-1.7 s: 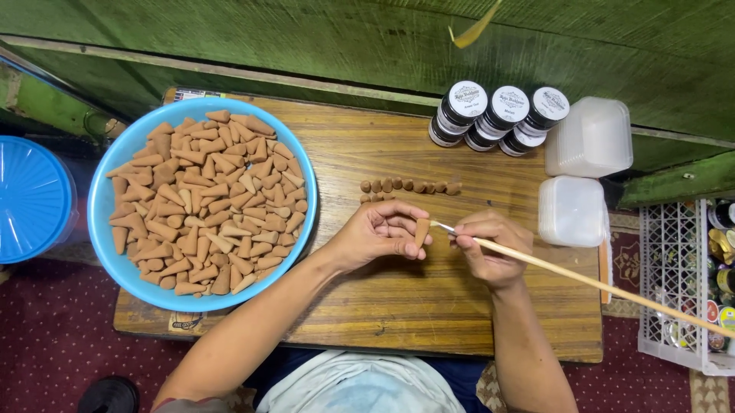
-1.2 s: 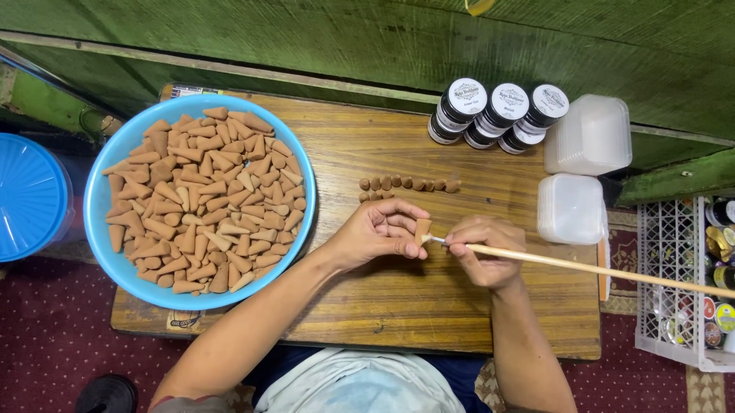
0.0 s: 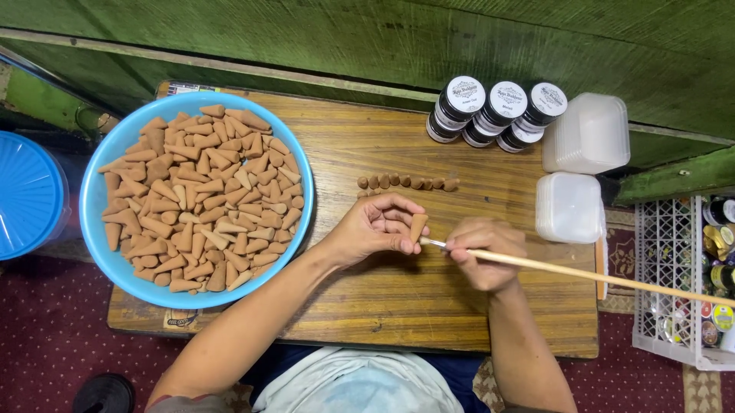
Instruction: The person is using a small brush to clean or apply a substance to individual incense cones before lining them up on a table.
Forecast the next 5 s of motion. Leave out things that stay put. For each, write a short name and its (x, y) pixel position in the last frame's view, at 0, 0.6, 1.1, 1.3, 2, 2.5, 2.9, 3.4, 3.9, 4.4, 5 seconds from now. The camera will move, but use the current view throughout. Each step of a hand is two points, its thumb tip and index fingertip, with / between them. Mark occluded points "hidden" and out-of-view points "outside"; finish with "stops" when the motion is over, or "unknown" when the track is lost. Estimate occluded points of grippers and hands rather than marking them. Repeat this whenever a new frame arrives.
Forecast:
right hand: (450, 250)/(449, 252) (460, 237)/(458, 236) (451, 236)/(451, 239) (463, 232)/(460, 232) (458, 236)/(457, 234) (449, 242)/(448, 241) (453, 254)/(450, 255) (452, 237)/(452, 238) (443, 253)/(441, 255) (457, 255)/(453, 254) (458, 242)/(454, 240)

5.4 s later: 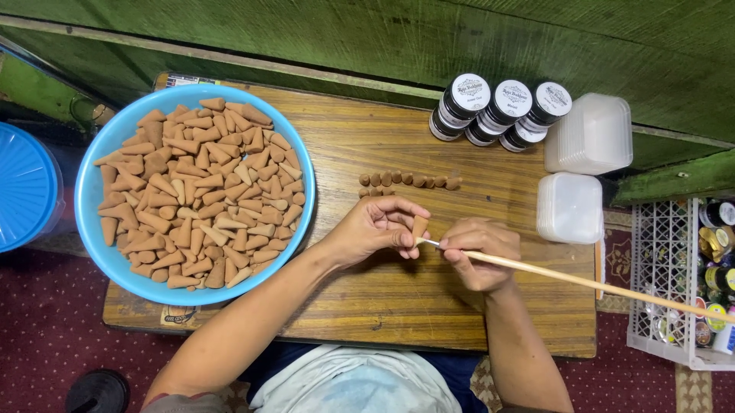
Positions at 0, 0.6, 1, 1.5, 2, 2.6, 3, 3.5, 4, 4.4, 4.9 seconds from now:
right hand: (444, 249)/(443, 251) (440, 255)/(441, 257) (458, 237)/(455, 234) (447, 250)/(446, 252) (449, 258)/(447, 258) (462, 243)/(458, 241) (446, 251)/(445, 253) (448, 262)/(446, 262) (458, 235)/(456, 234) (444, 252)/(443, 254) (448, 261)/(446, 261)

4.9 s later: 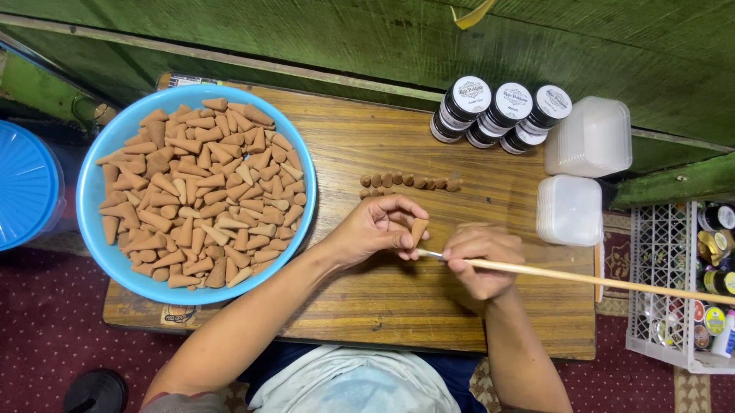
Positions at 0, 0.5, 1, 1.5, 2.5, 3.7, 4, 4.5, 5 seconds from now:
right hand: (448, 261)/(447, 261) (461, 234)/(458, 234) (446, 249)/(446, 252) (457, 256)/(454, 257) (445, 252)/(442, 254) (454, 255)/(450, 256) (444, 256)/(442, 258) (473, 242)/(466, 238) (453, 242)/(450, 243)

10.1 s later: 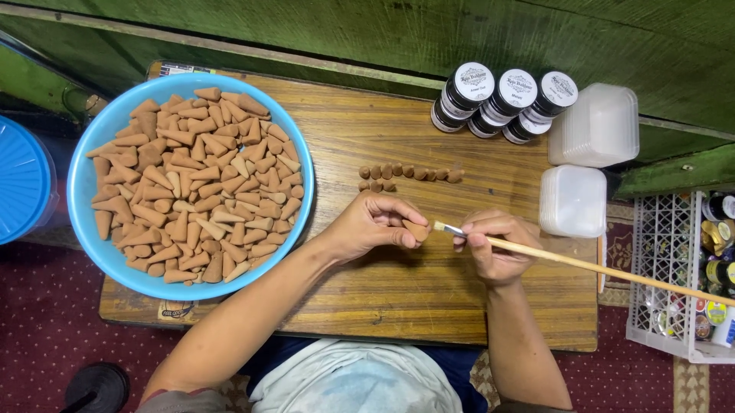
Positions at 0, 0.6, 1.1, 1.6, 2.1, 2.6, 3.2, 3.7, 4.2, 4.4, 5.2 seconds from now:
long wooden paintbrush: (589, 266) (582, 267) (581, 266) (586, 256) (587, 240) (583, 240) (579, 240) (542, 235) (399, 198) (378, 192) (611, 250)
brown incense cone: (417, 231) (416, 231) (414, 231) (405, 193) hidden hidden hidden (400, 186) stops
brown incense cone: hidden hidden hidden hidden hidden hidden hidden hidden (194, 174) (194, 176) (420, 186)
left hand: (415, 244)/(422, 221) (414, 242)/(422, 222) (414, 242)/(423, 222) (401, 197)/(399, 179) (402, 182)/(405, 186) (402, 186)/(406, 185) (406, 184)/(412, 180) (354, 227)/(349, 233) (186, 191)/(184, 165) (187, 183)/(184, 166) (421, 213)/(426, 164)
right hand: (468, 234)/(464, 234) (455, 237)/(452, 240) (454, 241)/(452, 243) (463, 211)/(461, 217) (452, 192)/(451, 199) (450, 193)/(449, 201) (450, 194)/(449, 199) (427, 208)/(424, 210) (277, 212)/(277, 213) (252, 210)/(252, 212) (482, 219)/(485, 210)

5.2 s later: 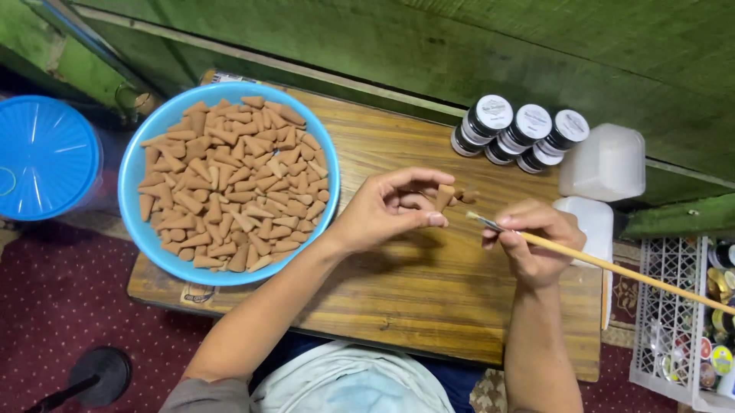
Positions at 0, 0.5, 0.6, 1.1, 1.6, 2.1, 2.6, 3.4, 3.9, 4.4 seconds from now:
long wooden paintbrush: (617, 268) (604, 268) (601, 256) (583, 271) (591, 283) (591, 276) (592, 279) (595, 276) (593, 286) (588, 277)
brown incense cone: (443, 196) (441, 208) (437, 209) (434, 222) (435, 228) stops
left hand: (442, 220)/(450, 177) (439, 234)/(444, 192) (436, 236)/(441, 194) (431, 248)/(439, 209) (434, 256)/(442, 218) (431, 256)/(442, 218) (433, 253)/(447, 212) (432, 253)/(445, 217) stops
right hand: (498, 232)/(501, 225) (477, 227)/(482, 225) (475, 229)/(473, 229) (454, 243)/(452, 245) (471, 228)/(469, 229) (456, 241)/(455, 246) (462, 246)/(463, 250) (468, 244)/(469, 251) (470, 229)/(467, 236) (456, 244)/(455, 249)

